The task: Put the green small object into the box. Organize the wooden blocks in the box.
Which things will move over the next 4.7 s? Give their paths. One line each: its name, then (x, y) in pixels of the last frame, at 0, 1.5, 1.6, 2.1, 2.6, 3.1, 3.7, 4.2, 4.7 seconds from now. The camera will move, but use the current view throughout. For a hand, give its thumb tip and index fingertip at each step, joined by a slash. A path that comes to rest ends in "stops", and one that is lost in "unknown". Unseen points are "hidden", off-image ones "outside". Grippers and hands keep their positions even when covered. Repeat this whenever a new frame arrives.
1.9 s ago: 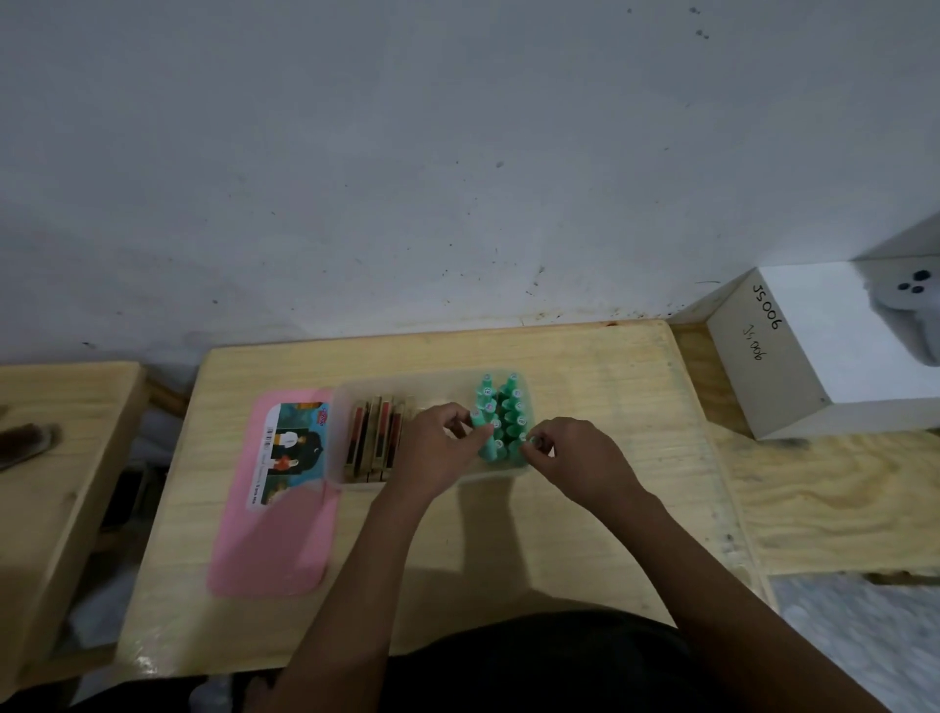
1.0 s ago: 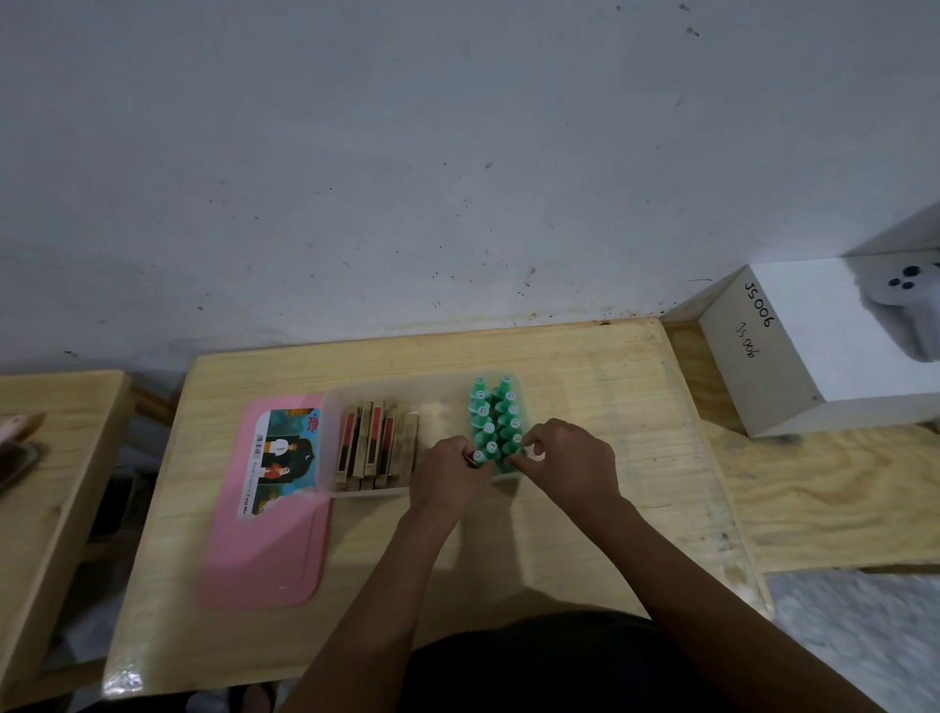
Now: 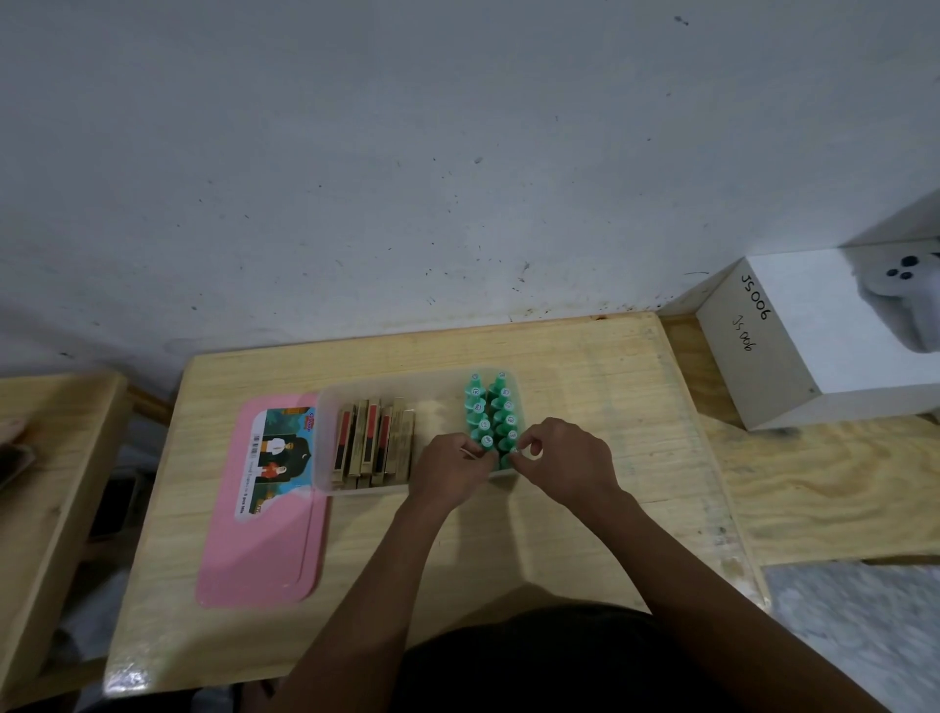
slim gold block with red and black stripe: hidden hidden hidden hidden hidden hidden hidden (362, 444) (364, 420)
left hand: (498, 450)/(488, 458) (488, 441)/(484, 427) (490, 442)/(484, 427) (474, 440)/(467, 431) (325, 450)/(311, 428) (315, 448)/(312, 437) stops
right hand: (511, 450)/(517, 443) (487, 454)/(502, 458) (482, 453)/(504, 460) (494, 451)/(501, 457) (488, 453)/(497, 452) (370, 460)/(371, 451) (341, 444)/(372, 419) (355, 442)/(377, 427) (381, 413)/(380, 444)

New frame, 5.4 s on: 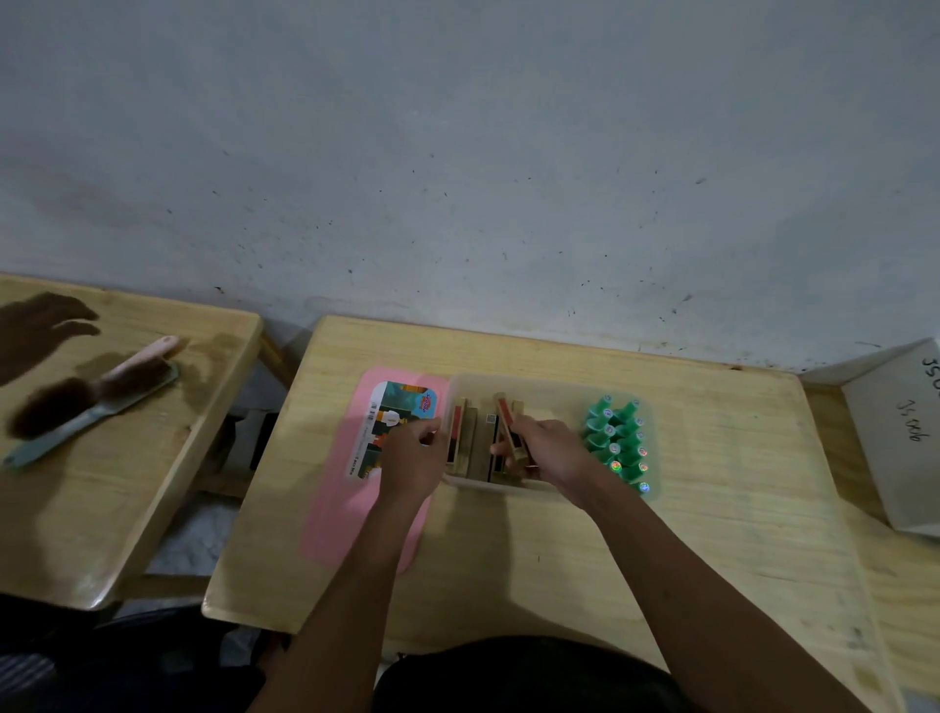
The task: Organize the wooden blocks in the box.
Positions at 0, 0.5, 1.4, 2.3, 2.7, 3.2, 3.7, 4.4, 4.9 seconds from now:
slim gold block with red and black stripe: (510, 428) (493, 442) (467, 439) (456, 435) stops
right hand: (514, 417)/(497, 434) (499, 440)/(500, 457) (477, 441)/(469, 446) (464, 434)/(480, 442) (460, 429)/(483, 442) (481, 426)/(485, 428) (471, 447)/(471, 454) (522, 424)/(527, 426) (513, 454)/(517, 457)

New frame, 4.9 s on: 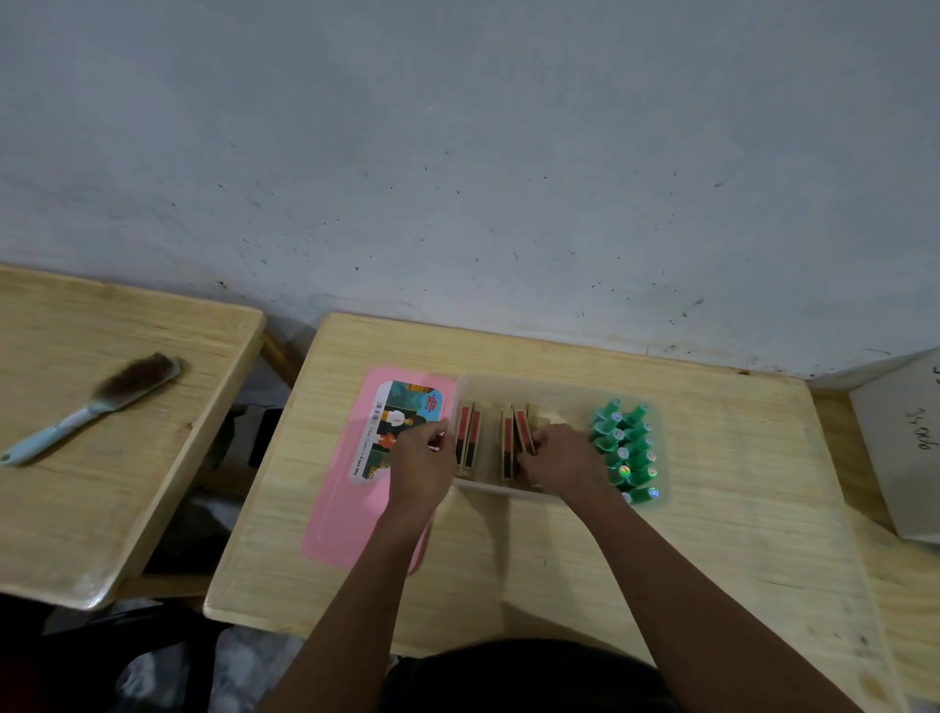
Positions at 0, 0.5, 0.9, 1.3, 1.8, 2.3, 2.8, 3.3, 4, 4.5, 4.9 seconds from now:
slim gold block with red and black stripe: (524, 437) (489, 433) (474, 434) stops
slim gold block with red and black stripe: hidden hidden hidden hidden hidden hidden (498, 435) (499, 433) (514, 428) (524, 429) (514, 423)
right hand: (521, 456)/(524, 460) (486, 447)/(495, 465) (493, 433)/(489, 446) (499, 450)/(515, 444) (483, 440)/(489, 441) (505, 433)/(511, 432) (494, 446)/(507, 443) (491, 443)/(507, 439) (501, 414)/(521, 447) (513, 432)/(524, 438) (509, 440)/(523, 434)

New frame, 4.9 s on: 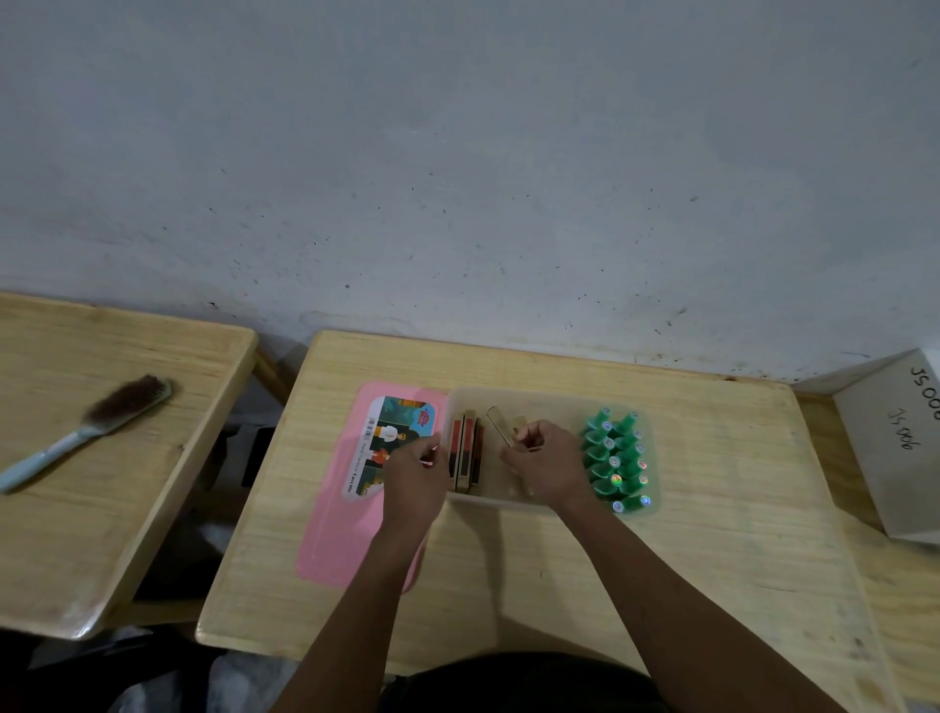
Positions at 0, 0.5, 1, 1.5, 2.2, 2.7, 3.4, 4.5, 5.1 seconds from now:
slim gold block with red and black stripe: (505, 435) (498, 441) (487, 443) (477, 449) stops
slim gold block with red and black stripe: hidden hidden hidden hidden (524, 436) (526, 443) (520, 444) (519, 445) (490, 453)
right hand: (501, 452)/(514, 445) (501, 455)/(508, 435) (482, 453)/(481, 440) (476, 448)/(476, 442) (512, 457)/(514, 458) (531, 444)/(533, 441) (518, 452)/(516, 467) (515, 424)/(535, 395) (486, 441)/(480, 441)

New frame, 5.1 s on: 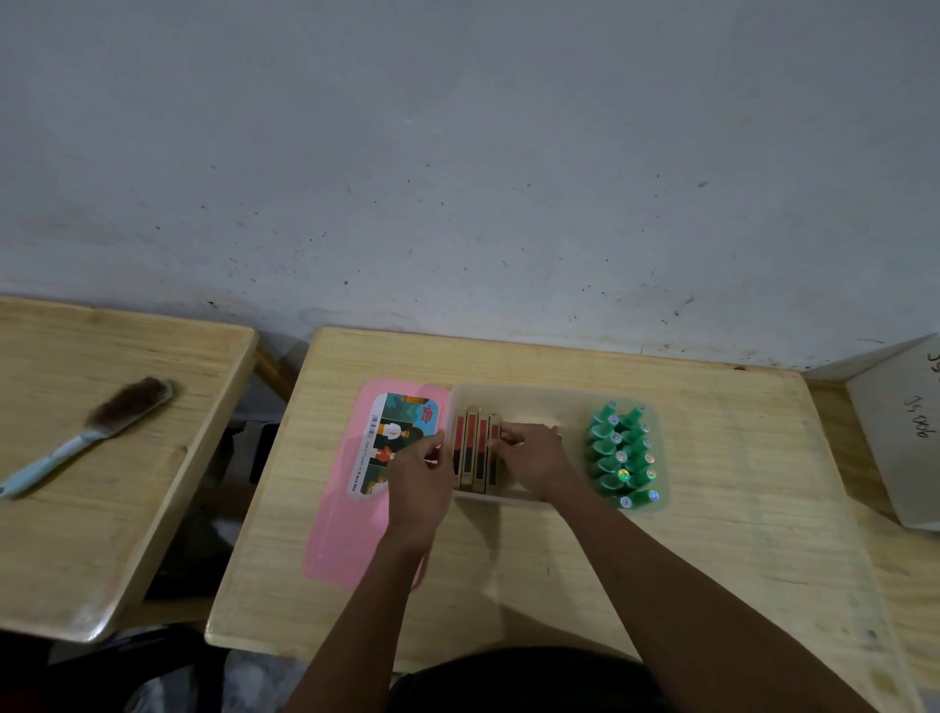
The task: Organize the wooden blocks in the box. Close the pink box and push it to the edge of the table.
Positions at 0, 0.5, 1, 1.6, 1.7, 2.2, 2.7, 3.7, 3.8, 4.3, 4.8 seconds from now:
pink lid with picture sticker: (378, 481) (378, 481) (378, 481) (378, 481) (378, 481) (378, 481) (378, 481) (378, 481) (378, 481) (393, 494) (419, 366)
slim gold block with red and black stripe: (547, 458) (541, 448) (508, 457) (506, 464) (504, 465) (505, 464) stops
left hand: (445, 446)/(442, 428) (446, 447)/(441, 430) (445, 446)/(441, 427) (445, 448)/(441, 427) (445, 446)/(442, 427) (446, 447)/(445, 428) (445, 448)/(440, 428) (443, 443)/(439, 431) (419, 443)/(404, 435) (373, 502)/(330, 512) (385, 386)/(380, 401)
right hand: (490, 437)/(485, 437) (537, 470)/(536, 444) (524, 454)/(519, 428) (495, 423)/(488, 402) (488, 420)/(481, 396) (476, 421)/(467, 406) (497, 460)/(508, 461) (504, 468)/(506, 465) (507, 468)/(509, 474) (506, 503)/(499, 497) (532, 442)/(520, 445)

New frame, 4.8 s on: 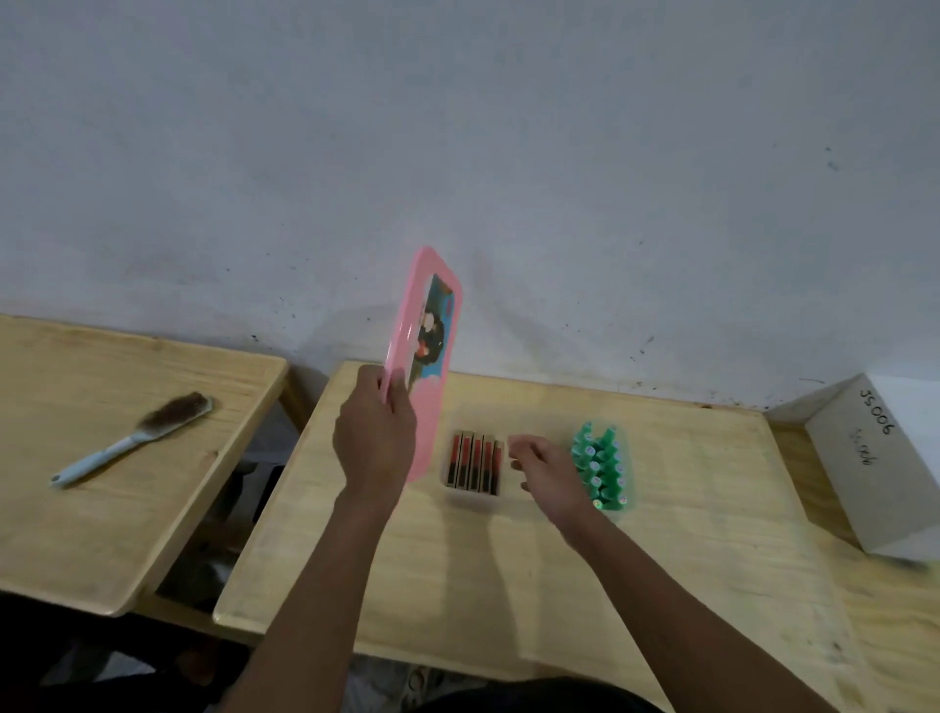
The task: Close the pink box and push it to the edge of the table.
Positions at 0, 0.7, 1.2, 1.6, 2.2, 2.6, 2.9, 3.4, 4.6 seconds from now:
pink lid with picture sticker: (423, 360) (531, 451) (536, 459) (537, 457) (536, 457) (536, 461) (534, 461) (535, 458) (549, 393)
clear plastic box: (538, 465) (538, 465) (538, 465) (538, 465) (538, 465) (538, 465) (538, 465) (536, 465) (548, 406)
left hand: (397, 370)/(391, 384) (428, 428)/(433, 456) (445, 452)/(433, 483) (452, 445)/(439, 468) (486, 437)/(475, 402) (492, 437)/(478, 404) (493, 434)/(479, 407) (446, 435)/(455, 459) (492, 348)/(474, 345)
right hand: (512, 437)/(503, 441) (602, 416)/(607, 414) (600, 424)/(616, 415) (604, 421)/(620, 411) (589, 432)/(592, 416) (579, 438)/(591, 420) (575, 439)/(590, 420) (614, 452)/(608, 438) (607, 364)/(609, 372)

